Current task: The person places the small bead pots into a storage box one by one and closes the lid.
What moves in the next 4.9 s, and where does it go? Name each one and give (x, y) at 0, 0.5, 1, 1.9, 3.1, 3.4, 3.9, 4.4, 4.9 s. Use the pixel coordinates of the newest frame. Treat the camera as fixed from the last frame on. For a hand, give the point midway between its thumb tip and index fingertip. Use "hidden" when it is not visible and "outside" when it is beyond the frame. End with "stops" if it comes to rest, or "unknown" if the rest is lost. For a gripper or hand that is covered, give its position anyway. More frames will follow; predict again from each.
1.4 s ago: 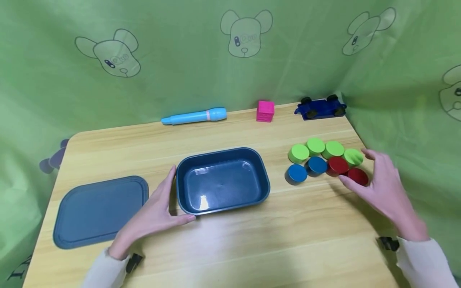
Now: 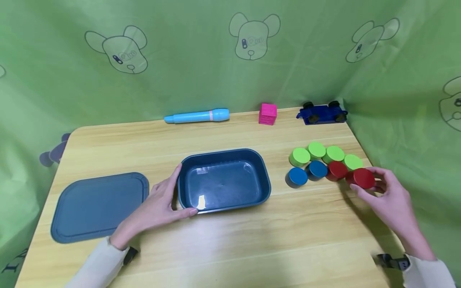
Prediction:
red bead pot: (362, 179) (342, 167) (311, 161) (245, 167) (203, 175) (197, 173) stops
right hand: (368, 178) (350, 167) (317, 159) (254, 167) (214, 174) (212, 173) (213, 173) (228, 165) (261, 154)

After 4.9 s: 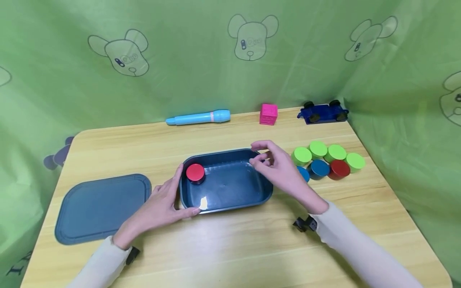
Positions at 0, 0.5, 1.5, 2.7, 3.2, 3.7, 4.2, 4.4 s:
red bead pot: (339, 170) (339, 170) (339, 170) (341, 169) (340, 170) (347, 166) (336, 155) (324, 152)
right hand: (262, 154) (293, 148) (337, 150) (349, 166) (349, 170) (356, 166) (345, 154) (335, 152)

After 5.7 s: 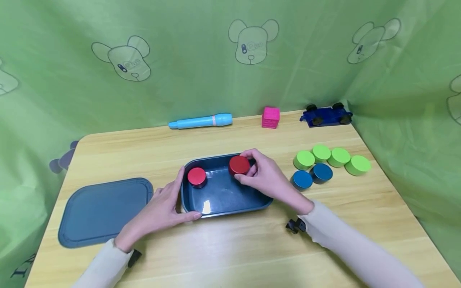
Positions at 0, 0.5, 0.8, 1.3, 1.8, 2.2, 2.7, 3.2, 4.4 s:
red bead pot: (239, 166) (223, 174) (219, 175) (216, 173) stops
right hand: (250, 167) (233, 174) (231, 175) (231, 173) (238, 168) (248, 161) (271, 160) (298, 157) (334, 167)

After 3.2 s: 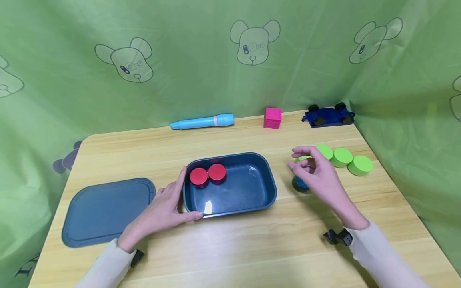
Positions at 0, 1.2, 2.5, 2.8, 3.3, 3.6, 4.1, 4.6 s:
blue bead pot: hidden (324, 173) (329, 171) (321, 166) (297, 161) (283, 161) (259, 164) (244, 168)
right hand: (300, 157) (336, 168) (338, 170) (331, 164) (307, 160) (293, 160) (270, 164) (255, 167)

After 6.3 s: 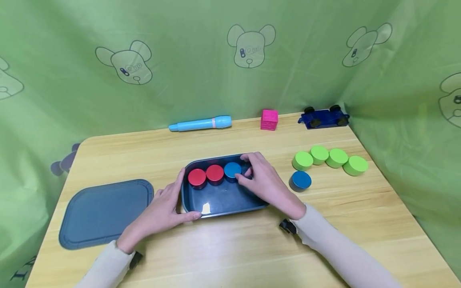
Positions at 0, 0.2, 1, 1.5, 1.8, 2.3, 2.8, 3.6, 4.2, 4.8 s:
blue bead pot: (300, 182) (300, 182) (300, 182) (300, 180) (300, 180) (292, 181) (280, 168) (253, 171) (251, 172) (249, 169)
right hand: (250, 167) (254, 166) (297, 165) (310, 174) (310, 179) (302, 180) (291, 169) (263, 171) stops

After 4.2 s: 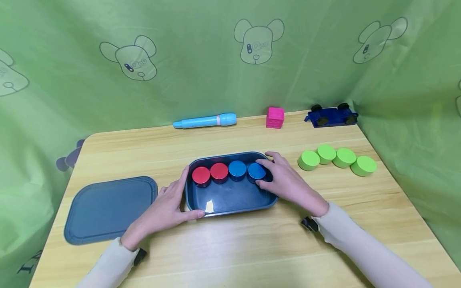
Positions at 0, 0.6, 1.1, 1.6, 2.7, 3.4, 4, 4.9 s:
green bead pot: (364, 166) (364, 166) (364, 166) (364, 166) (364, 166) (366, 165) (372, 169) (334, 165)
right hand: (268, 170) (270, 172) (270, 171) (288, 165) (368, 158) (372, 164) (377, 168) (342, 164)

